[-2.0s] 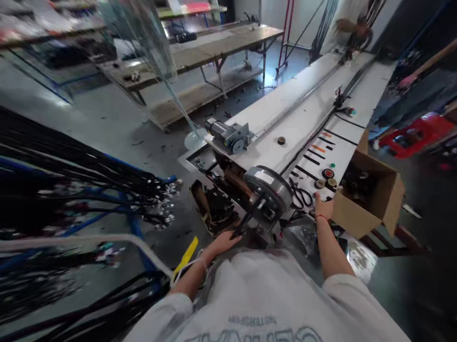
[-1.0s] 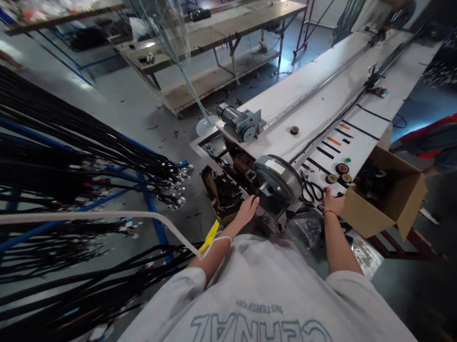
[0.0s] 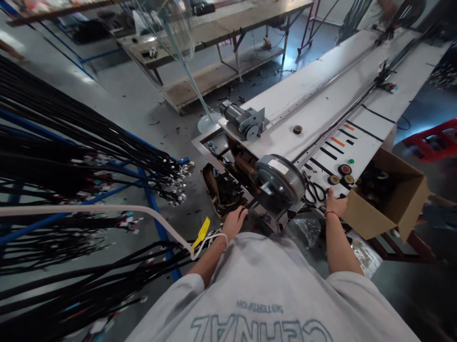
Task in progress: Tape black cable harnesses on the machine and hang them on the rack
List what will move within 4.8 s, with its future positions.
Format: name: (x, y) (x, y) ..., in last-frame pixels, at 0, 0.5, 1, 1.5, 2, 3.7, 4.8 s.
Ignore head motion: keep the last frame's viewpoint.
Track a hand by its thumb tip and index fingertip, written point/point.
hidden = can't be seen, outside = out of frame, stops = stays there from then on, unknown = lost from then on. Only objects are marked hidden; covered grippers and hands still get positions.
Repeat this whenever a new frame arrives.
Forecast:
black taped cable harness: (254, 201) (256, 198) (255, 205) (264, 200) (262, 195) (265, 194) (265, 191)
left hand: (246, 209)/(247, 215) (248, 203)/(254, 208) (248, 211)/(251, 220) (256, 202)/(257, 210) (257, 204)/(260, 204) (263, 191)/(262, 205) (261, 195)/(259, 205)

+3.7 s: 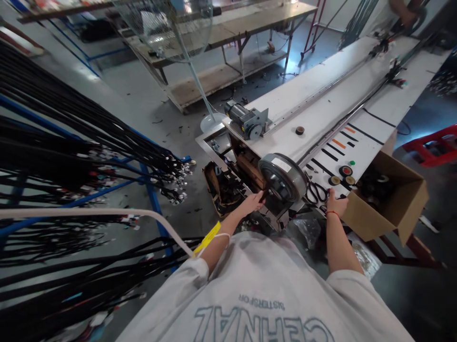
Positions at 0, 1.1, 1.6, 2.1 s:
left hand: (265, 190)/(263, 203) (263, 193)/(261, 203) (264, 189)/(266, 197) (274, 189)/(268, 193)

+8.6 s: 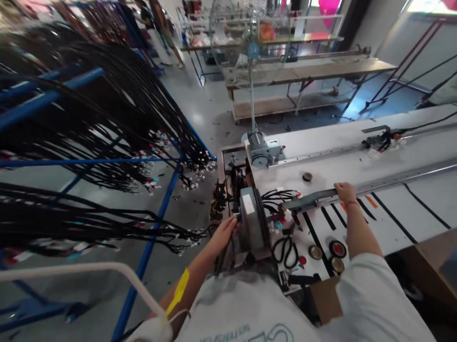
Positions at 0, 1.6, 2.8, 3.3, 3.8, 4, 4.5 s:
black cable harness with coloured connectors: hidden outside outside outside outside (144, 251) (242, 229)
left hand: (241, 219)/(241, 223) outside unknown
right hand: (336, 184)/(336, 190) outside outside outside (151, 303)/(165, 286) (144, 238)/(150, 232) (255, 195)/(265, 201)

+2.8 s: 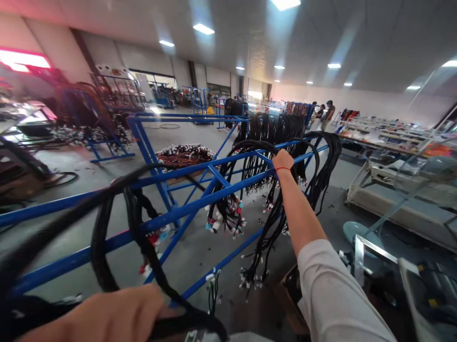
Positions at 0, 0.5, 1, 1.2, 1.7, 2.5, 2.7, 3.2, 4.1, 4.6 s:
black cable harness with coloured connectors: (270, 152) (239, 203) (282, 265) outside outside outside outside outside outside outside
right hand: (276, 154)/(280, 154) (245, 221)/(245, 229) outside outside outside outside outside outside outside outside

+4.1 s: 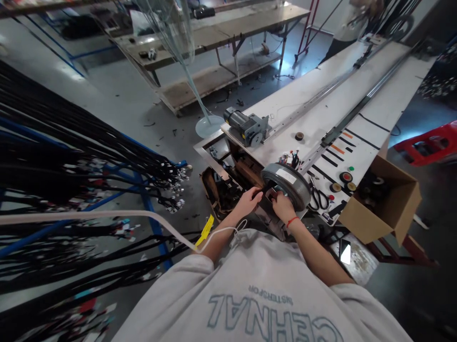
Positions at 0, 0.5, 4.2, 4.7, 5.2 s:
black cable harness with coloured connectors: (266, 190) (266, 191) (260, 203) (249, 213) (257, 208)
left hand: (262, 194)/(263, 195) (263, 195)/(262, 196) (259, 207)/(255, 209) (241, 231)/(240, 231) unknown
right hand: (275, 199)/(275, 198) (275, 202)/(272, 201) (345, 174)/(345, 172) (347, 171)/(346, 174) (333, 194)/(343, 200)

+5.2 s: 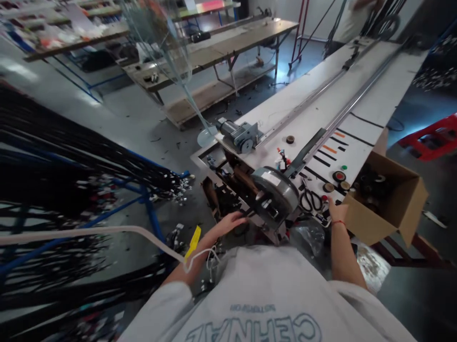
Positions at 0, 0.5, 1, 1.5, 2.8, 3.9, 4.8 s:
black cable harness with coloured connectors: (249, 212) (257, 206) (255, 206) (251, 213) (250, 217) hidden (247, 220)

